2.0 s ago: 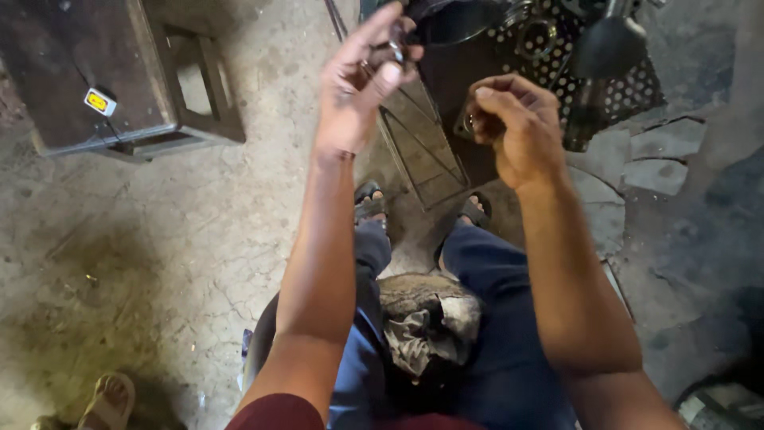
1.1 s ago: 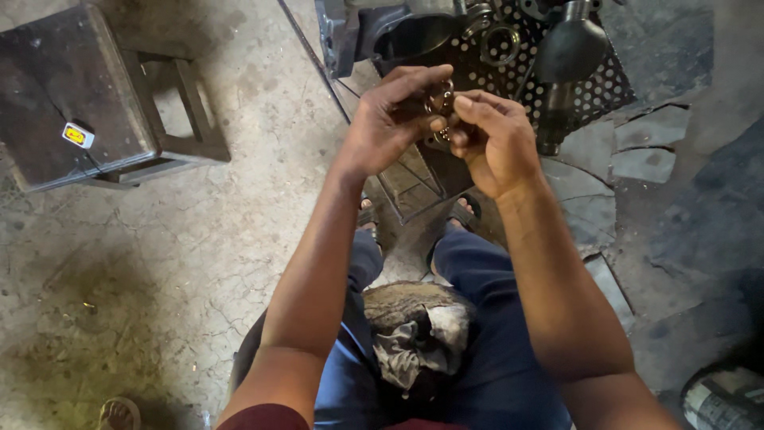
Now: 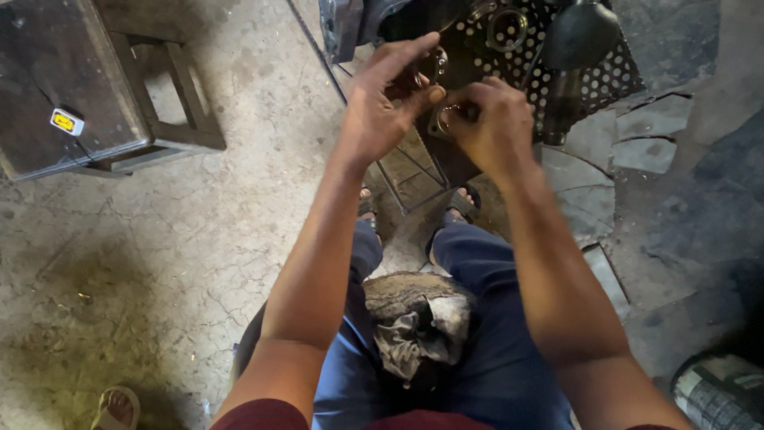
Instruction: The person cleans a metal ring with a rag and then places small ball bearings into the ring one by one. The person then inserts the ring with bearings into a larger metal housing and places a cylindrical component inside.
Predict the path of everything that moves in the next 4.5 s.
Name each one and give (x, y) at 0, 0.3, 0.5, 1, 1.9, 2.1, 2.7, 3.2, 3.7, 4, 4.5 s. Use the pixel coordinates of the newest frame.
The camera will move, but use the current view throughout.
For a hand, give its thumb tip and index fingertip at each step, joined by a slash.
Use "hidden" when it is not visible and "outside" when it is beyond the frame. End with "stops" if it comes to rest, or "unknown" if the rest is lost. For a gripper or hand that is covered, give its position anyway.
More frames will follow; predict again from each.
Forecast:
metal bearing ring: (430, 67) (433, 70) (434, 72) (437, 72) (438, 80) (438, 79) (442, 77) (432, 70) (434, 71) (437, 74) (443, 82)
left hand: (439, 94)/(435, 38) (443, 98)/(437, 40) (447, 101)/(441, 41) (447, 100)/(442, 44) (446, 107)/(445, 49) (444, 107)/(446, 52) (449, 108)/(446, 47) (446, 97)/(438, 43) (449, 99)/(435, 41) (450, 103)/(439, 44) (451, 113)/(450, 52)
right hand: (443, 116)/(448, 101) (437, 116)/(445, 101) (440, 114)/(445, 101) (436, 115)/(448, 104) (462, 89)/(462, 74) (458, 91)/(463, 69) (475, 76)/(466, 63) (470, 102)/(469, 91) (467, 128)/(465, 110) (461, 127)/(467, 110) (471, 100)/(468, 89)

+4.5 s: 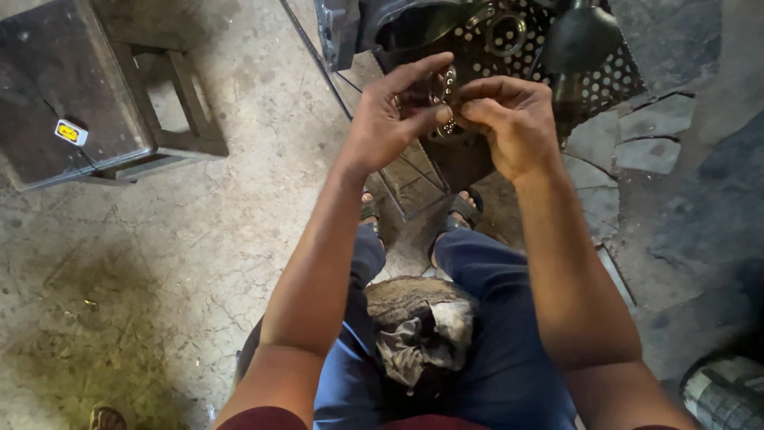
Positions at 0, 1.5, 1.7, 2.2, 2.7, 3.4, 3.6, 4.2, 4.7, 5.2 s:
right hand: (469, 103)/(466, 92) (468, 98)/(470, 77) (473, 97)/(473, 80) (465, 128)/(466, 117) (468, 136)/(464, 119) (463, 140)/(467, 123) (460, 141)/(466, 124) (452, 140)/(462, 125) (471, 93)/(466, 91) (471, 91)/(460, 92)

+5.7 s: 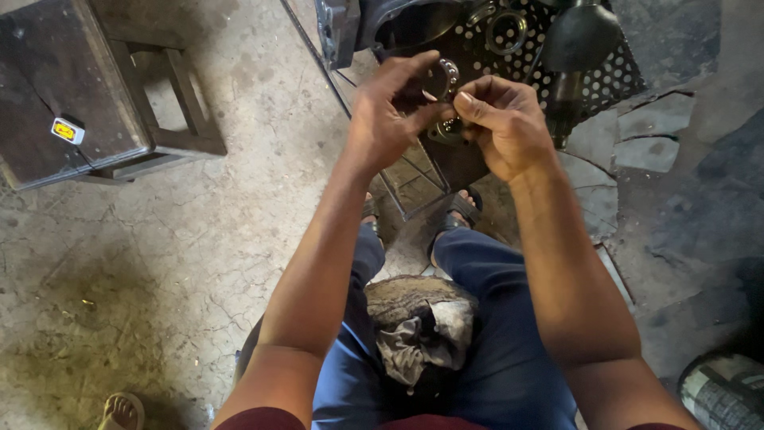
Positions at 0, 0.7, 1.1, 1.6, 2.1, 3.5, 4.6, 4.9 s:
left hand: (448, 110)/(438, 56) (448, 107)/(432, 48) (449, 109)/(433, 48) (449, 111)/(433, 52) (453, 119)/(436, 61) (435, 92)/(430, 75) (428, 84)/(426, 64) (428, 85)/(425, 65)
right hand: (460, 97)/(463, 97) (454, 141)/(453, 122) (451, 143)/(455, 122) (455, 144)/(461, 128) (464, 101)/(457, 90) (477, 79)/(467, 87) (462, 130)/(462, 115) (463, 133)/(462, 114)

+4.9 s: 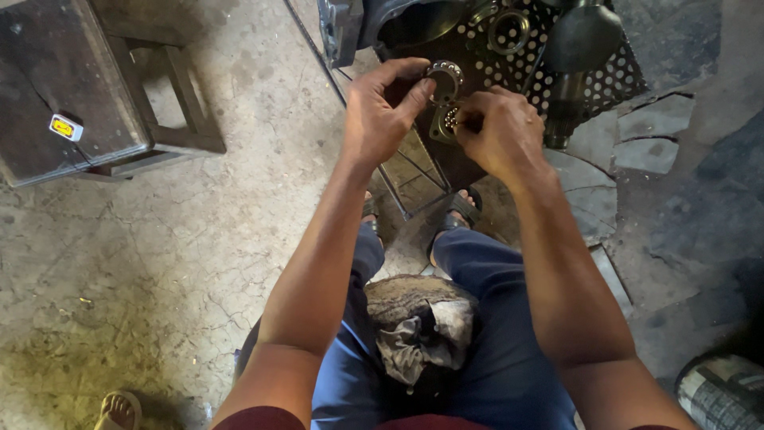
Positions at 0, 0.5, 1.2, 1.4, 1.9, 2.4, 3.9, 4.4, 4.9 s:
right hand: (464, 133)/(463, 114) (460, 130)/(467, 118) (465, 99)/(467, 86) (464, 99)/(459, 83) (459, 103)/(463, 77) (457, 105)/(468, 79) (464, 134)/(461, 120) (452, 138)/(455, 125) (465, 119)/(463, 109)

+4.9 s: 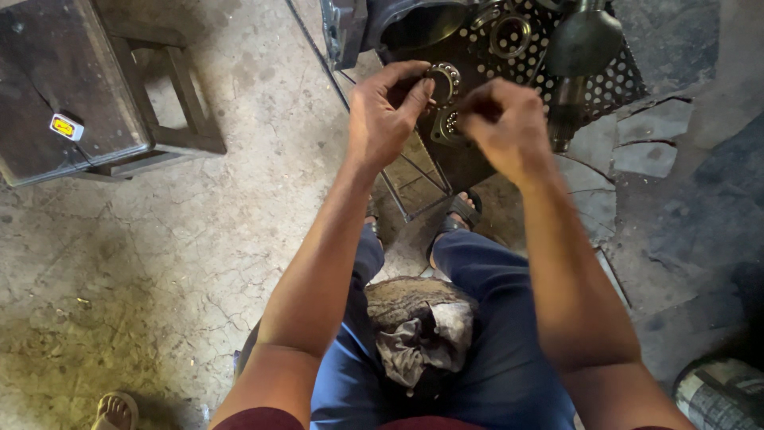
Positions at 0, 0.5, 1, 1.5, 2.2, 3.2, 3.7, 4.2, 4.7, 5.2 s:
left hand: (429, 86)/(428, 68) (434, 88)/(437, 74) (434, 88)/(436, 76) (428, 81)/(427, 66) (429, 84)/(427, 70) (432, 87)/(433, 74) (432, 90)/(434, 77) (427, 92)/(429, 77) (429, 85)/(434, 77) (437, 90)/(442, 77)
right hand: (467, 119)/(465, 110) (468, 96)/(469, 84) (461, 105)/(478, 95) (461, 111)/(467, 92) (462, 144)/(456, 130) (462, 104)/(467, 90) (463, 97)/(460, 82) (464, 97)/(458, 79) (461, 98)/(457, 77) (465, 99)/(471, 78)

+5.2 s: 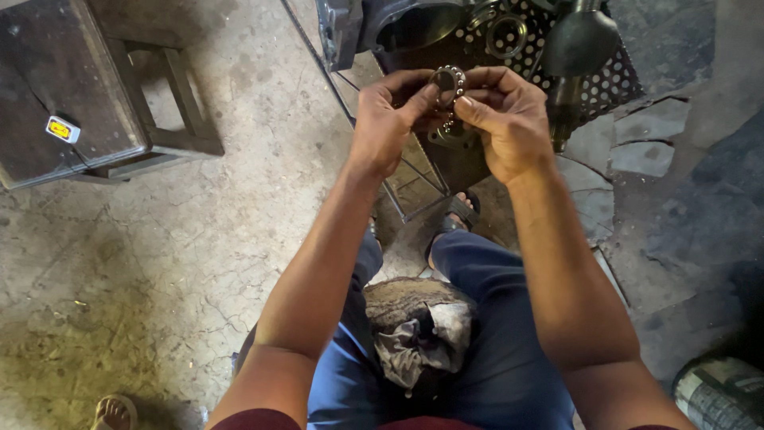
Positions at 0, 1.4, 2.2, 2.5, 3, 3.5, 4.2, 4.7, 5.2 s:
metal bearing ring: (448, 87) (440, 80) (437, 83) (445, 101) (440, 95) (440, 95) (433, 81) stops
left hand: (434, 90)/(439, 77) (428, 83)/(430, 72) (426, 83)/(432, 65) (437, 95)/(447, 82) (430, 94)/(434, 72) (431, 94)/(436, 76) (426, 80)/(426, 62) (425, 82)/(426, 68) (421, 78)/(428, 69)
right hand: (462, 99)/(468, 77) (458, 133)/(450, 121) (459, 117)/(458, 105) (473, 98)/(472, 82) (470, 101)/(468, 83) (467, 102)/(481, 90) (448, 132)/(455, 118) (452, 131)/(459, 114) (459, 129)/(458, 113)

